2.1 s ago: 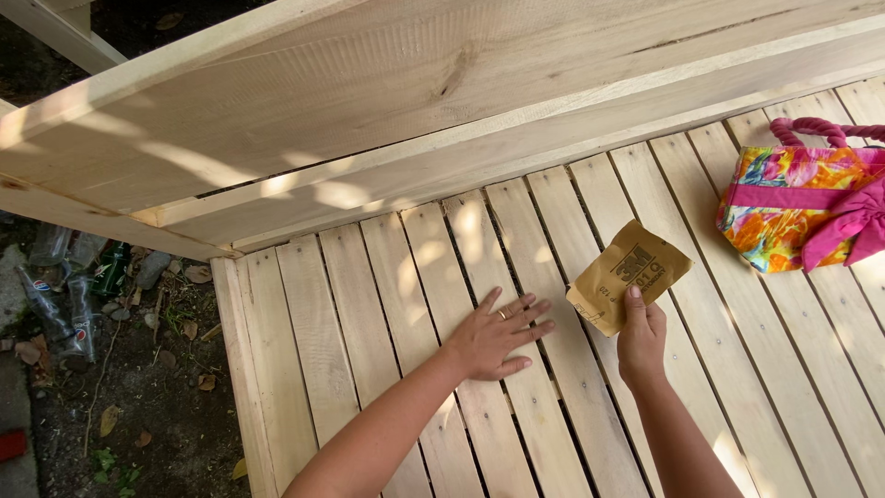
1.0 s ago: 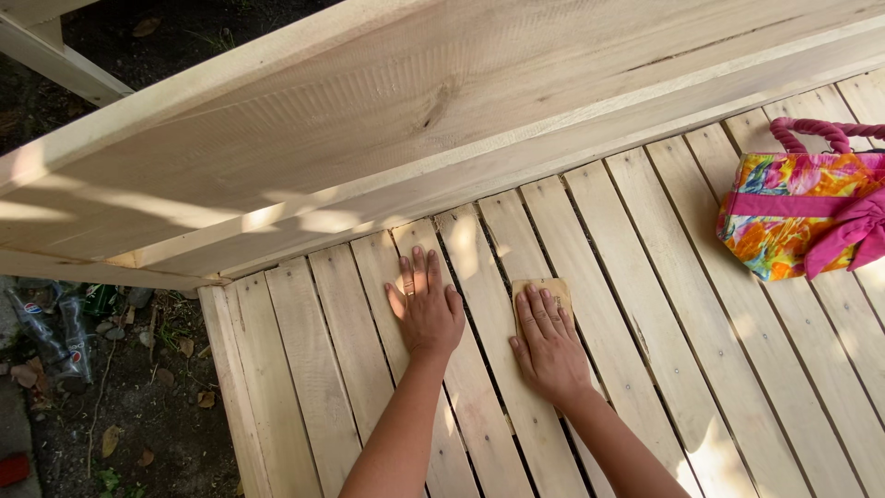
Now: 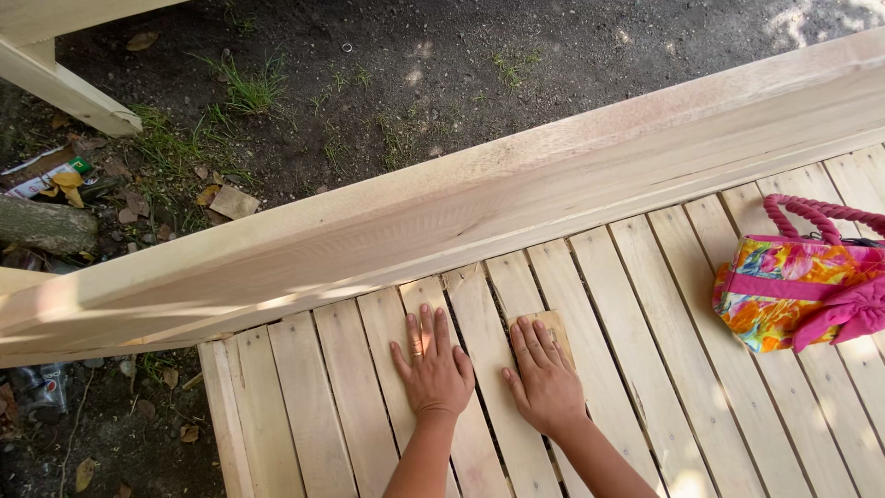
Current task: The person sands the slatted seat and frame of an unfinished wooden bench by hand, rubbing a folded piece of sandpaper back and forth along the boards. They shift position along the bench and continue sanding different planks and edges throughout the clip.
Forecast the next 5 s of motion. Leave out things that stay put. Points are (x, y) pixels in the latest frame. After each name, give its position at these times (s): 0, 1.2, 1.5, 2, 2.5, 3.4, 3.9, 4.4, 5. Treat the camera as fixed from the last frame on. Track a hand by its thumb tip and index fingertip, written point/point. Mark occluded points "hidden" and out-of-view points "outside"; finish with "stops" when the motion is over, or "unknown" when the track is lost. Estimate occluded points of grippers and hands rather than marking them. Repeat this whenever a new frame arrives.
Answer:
brown piece of sandpaper: (543, 343) (541, 365) (525, 303) (530, 311) (523, 305) (533, 309) (545, 357) stops
left hand: (455, 349)/(436, 308) (442, 359)/(423, 317) (443, 362)/(425, 318) (438, 365)/(421, 320) (439, 366)/(423, 321) (439, 368)/(421, 323) (449, 335)/(429, 292) (471, 310)/(464, 280) (480, 360)/(476, 319)
right hand: (504, 363)/(516, 318) (497, 383)/(505, 336) (480, 324)/(489, 284) (482, 336)/(494, 291) (478, 328)/(489, 285) (488, 333)/(490, 292) (509, 370)/(515, 329) stops

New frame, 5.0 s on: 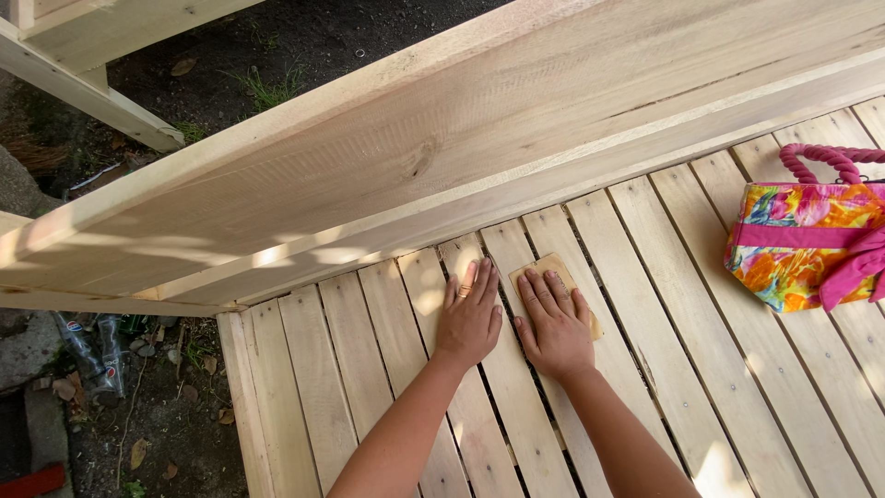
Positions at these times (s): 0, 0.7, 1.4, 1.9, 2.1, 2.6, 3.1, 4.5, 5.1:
brown piece of sandpaper: (556, 302) (553, 303) (547, 301) (542, 291) (539, 288) (519, 275) (534, 274) stops
left hand: (497, 309)/(492, 272) (458, 297)/(428, 266) (459, 310)/(444, 270) (454, 312)/(438, 271) (452, 312)/(436, 272) (445, 318)/(430, 277) stops
right hand: (518, 317)/(523, 276) (517, 319)/(521, 277) (508, 322)/(514, 280) (496, 307)/(507, 261) (492, 301)/(508, 256) (473, 281)/(494, 240) (496, 273)/(509, 241) (548, 233)/(539, 215) (557, 238)/(546, 218)

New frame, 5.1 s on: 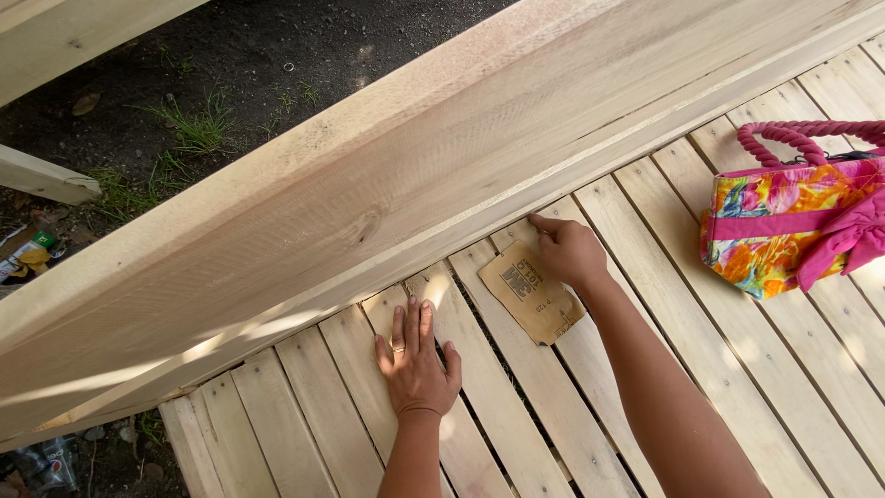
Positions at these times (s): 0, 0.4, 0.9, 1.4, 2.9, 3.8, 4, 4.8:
brown piece of sandpaper: (531, 293) (531, 293) (531, 293) (531, 293) (553, 283) (565, 262) (580, 278) (582, 278)
right hand: (548, 244)/(533, 224) (557, 248)/(547, 236) (593, 220)/(627, 186) (579, 249)/(601, 210) (519, 293)/(515, 245) (522, 272)/(524, 233) (530, 272)/(528, 240) (533, 275)/(529, 244)

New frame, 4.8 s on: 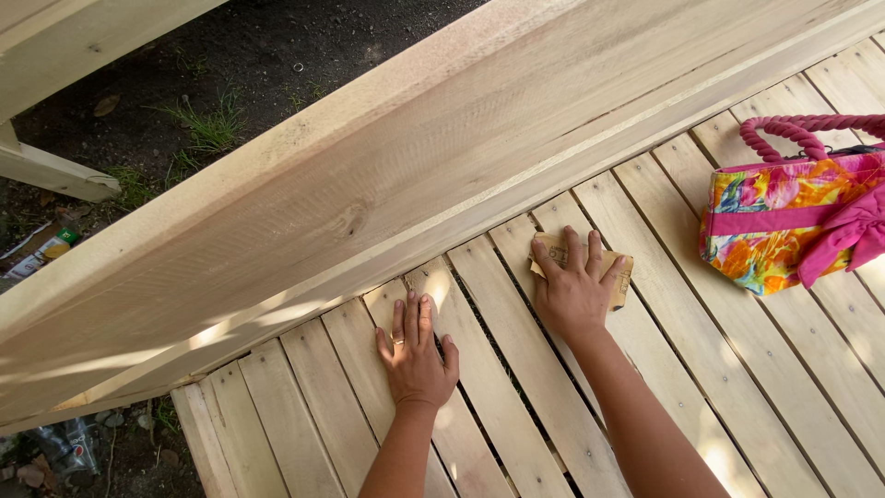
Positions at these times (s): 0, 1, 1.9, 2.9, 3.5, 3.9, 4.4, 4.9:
brown piece of sandpaper: (582, 270) (554, 253) (547, 296) (531, 277) (552, 292) (564, 304) (558, 276) (551, 265)
left hand: (444, 337)/(422, 295) (436, 345)/(416, 304) (429, 353)/(409, 313) (435, 351)/(414, 309) stops
right hand: (534, 267)/(531, 237) (510, 267)/(506, 237) (511, 295)/(500, 257) (501, 300)/(490, 257) (515, 299)/(506, 256) (531, 317)/(519, 273) (527, 284)/(516, 243) (512, 278)/(511, 236)

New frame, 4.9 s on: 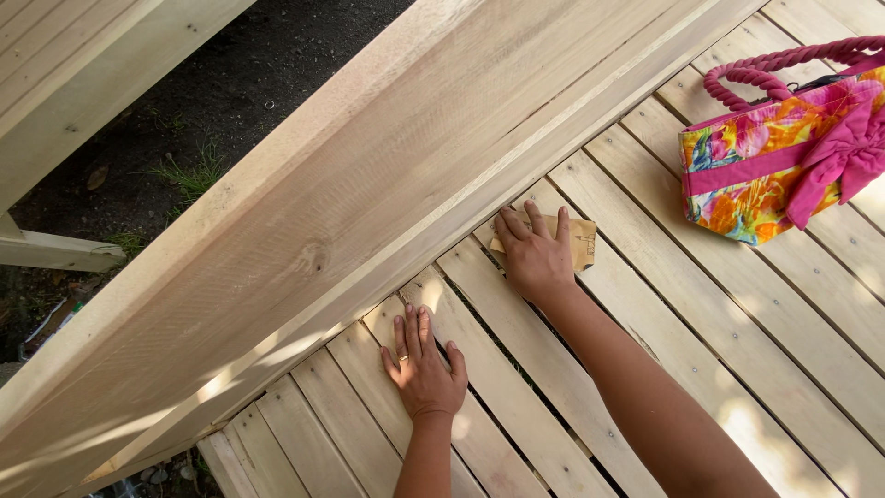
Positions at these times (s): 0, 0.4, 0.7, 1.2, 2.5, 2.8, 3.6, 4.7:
brown piece of sandpaper: (545, 239) (572, 263) (596, 296) (595, 300) (545, 273) (619, 381) (532, 279) (534, 353)
left hand: (448, 343)/(421, 307) (448, 346)/(420, 310) (448, 348)/(421, 312) (449, 346)/(422, 310) (454, 337)/(426, 304) (458, 325)/(433, 293) (524, 400)/(487, 361) (489, 385)/(451, 350)
right hand: (509, 259)/(501, 218) (530, 279)/(521, 237) (554, 316)/(538, 268) (558, 316)/(538, 271) (504, 294)/(494, 254) (584, 408)/(561, 363) (539, 294)/(544, 298) (508, 326)/(516, 321)

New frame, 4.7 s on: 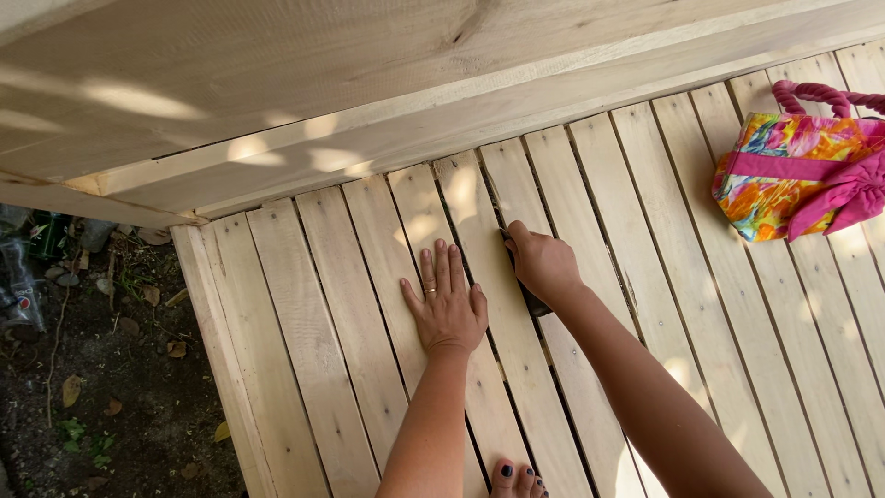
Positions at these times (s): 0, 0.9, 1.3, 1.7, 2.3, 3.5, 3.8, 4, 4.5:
brown piece of sandpaper: (524, 274) (515, 266) (514, 267) (514, 265) (512, 264) (487, 210) (493, 231) (481, 196) (492, 218)
left hand: (472, 289)/(450, 247) (471, 292)/(448, 252) (457, 274)/(429, 238) (452, 276)/(450, 241) (483, 290)/(477, 244) (447, 253)/(442, 218) (449, 259)/(450, 225) (446, 255)/(433, 213) (446, 257)/(435, 214)
right hand: (511, 243)/(519, 242) (504, 238)/(512, 240) (504, 236)/(512, 236) (504, 235)/(512, 235) (501, 235)/(509, 234) (496, 220)/(487, 206) (497, 227)/(489, 212) (490, 209)/(484, 199) (492, 207)/(486, 201)

